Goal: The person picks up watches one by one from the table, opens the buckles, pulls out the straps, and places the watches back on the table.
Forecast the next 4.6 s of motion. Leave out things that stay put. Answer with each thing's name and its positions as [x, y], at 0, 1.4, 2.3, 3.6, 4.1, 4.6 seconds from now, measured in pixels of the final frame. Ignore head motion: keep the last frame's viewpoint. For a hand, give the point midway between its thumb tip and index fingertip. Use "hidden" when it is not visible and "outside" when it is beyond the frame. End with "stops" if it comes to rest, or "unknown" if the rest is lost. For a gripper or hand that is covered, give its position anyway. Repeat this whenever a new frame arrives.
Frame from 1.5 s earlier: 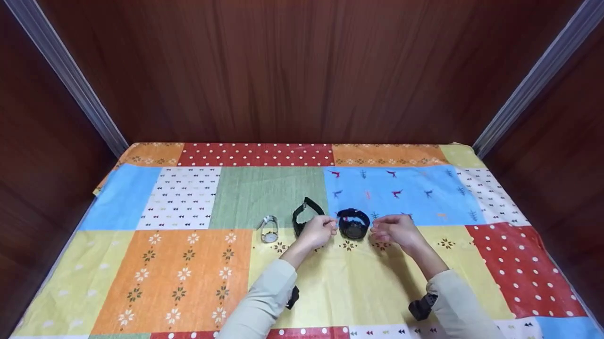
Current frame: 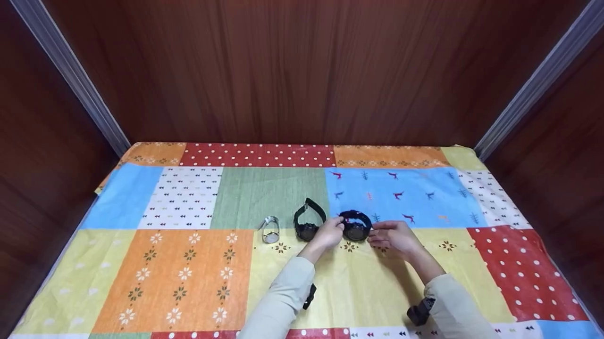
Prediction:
chunky black sports watch: [355, 227] [348, 221] [333, 224] [333, 229] [332, 232] [332, 235]
left hand: [348, 216] [337, 210] [321, 214] [325, 222] stops
right hand: [376, 228] [372, 218] [357, 217] [356, 224] [353, 223] [346, 225]

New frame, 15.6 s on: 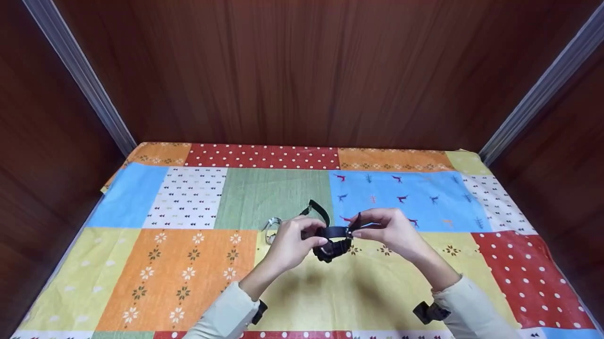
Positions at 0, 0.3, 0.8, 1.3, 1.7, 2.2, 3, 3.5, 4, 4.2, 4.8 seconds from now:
left hand: [331, 231] [331, 231] [330, 230] [330, 230] [330, 229] [335, 227] [347, 222] stops

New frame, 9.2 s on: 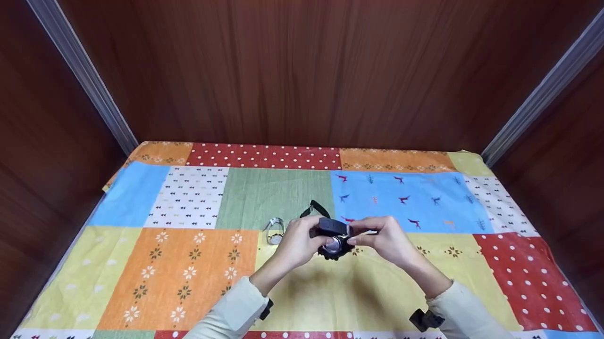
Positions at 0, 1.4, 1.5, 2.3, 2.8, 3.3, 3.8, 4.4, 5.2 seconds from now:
left hand: [338, 231] [333, 228] [333, 228] [331, 228] stops

